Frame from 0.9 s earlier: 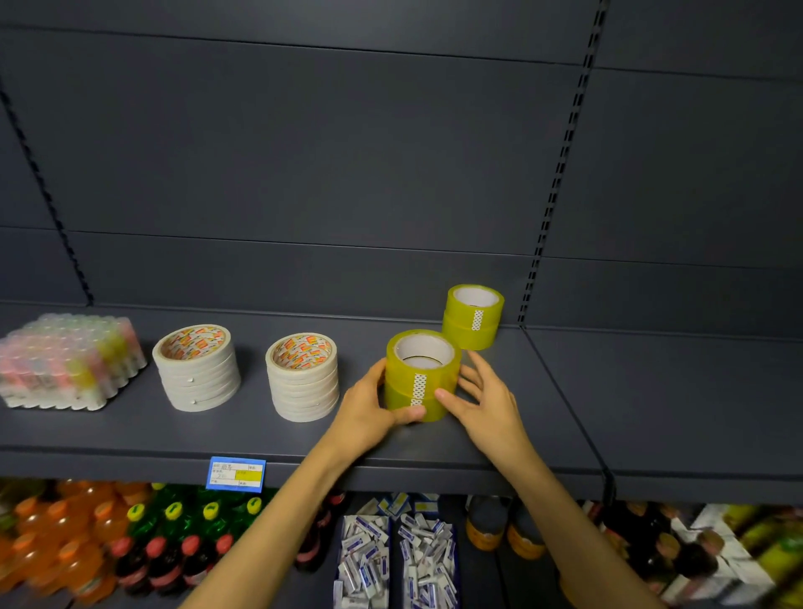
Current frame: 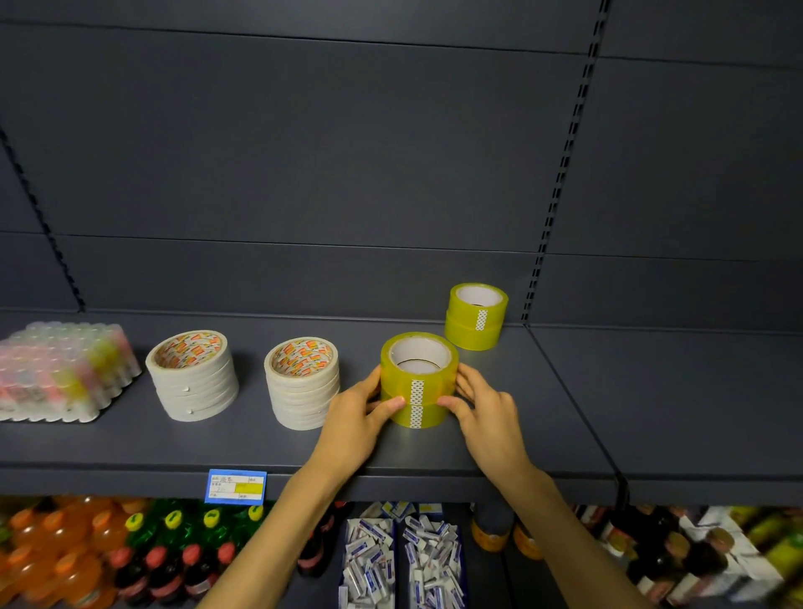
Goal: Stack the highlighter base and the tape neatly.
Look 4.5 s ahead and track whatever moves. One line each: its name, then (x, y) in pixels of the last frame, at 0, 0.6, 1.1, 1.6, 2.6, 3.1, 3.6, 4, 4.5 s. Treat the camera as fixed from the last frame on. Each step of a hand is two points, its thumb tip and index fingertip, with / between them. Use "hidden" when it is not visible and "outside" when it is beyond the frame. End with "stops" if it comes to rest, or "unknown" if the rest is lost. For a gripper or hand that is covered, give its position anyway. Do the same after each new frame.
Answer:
yellow tape roll: (478, 305) (478, 305) (478, 305) (481, 307) (530, 360) (568, 335) (539, 352) (527, 361) (525, 363)
yellow tape roll: (473, 335) (473, 335) (473, 335) (477, 338) (524, 394) (519, 379) (513, 395) (516, 402) (517, 405)
left hand: (404, 399)/(402, 367) (422, 377)/(414, 334) (494, 351)/(457, 325) (494, 353)/(457, 318) (584, 396)/(483, 362) (566, 404)/(534, 384) (534, 415)/(490, 365) (525, 414)/(492, 362) (524, 408)/(495, 369)
right hand: (440, 397)/(451, 361) (499, 373)/(498, 353) (506, 356)/(514, 326) (508, 361)/(503, 320) (543, 387)/(547, 364) (575, 363)/(586, 342) (550, 380)/(556, 354) (549, 387)/(551, 344) (547, 404)/(549, 353)

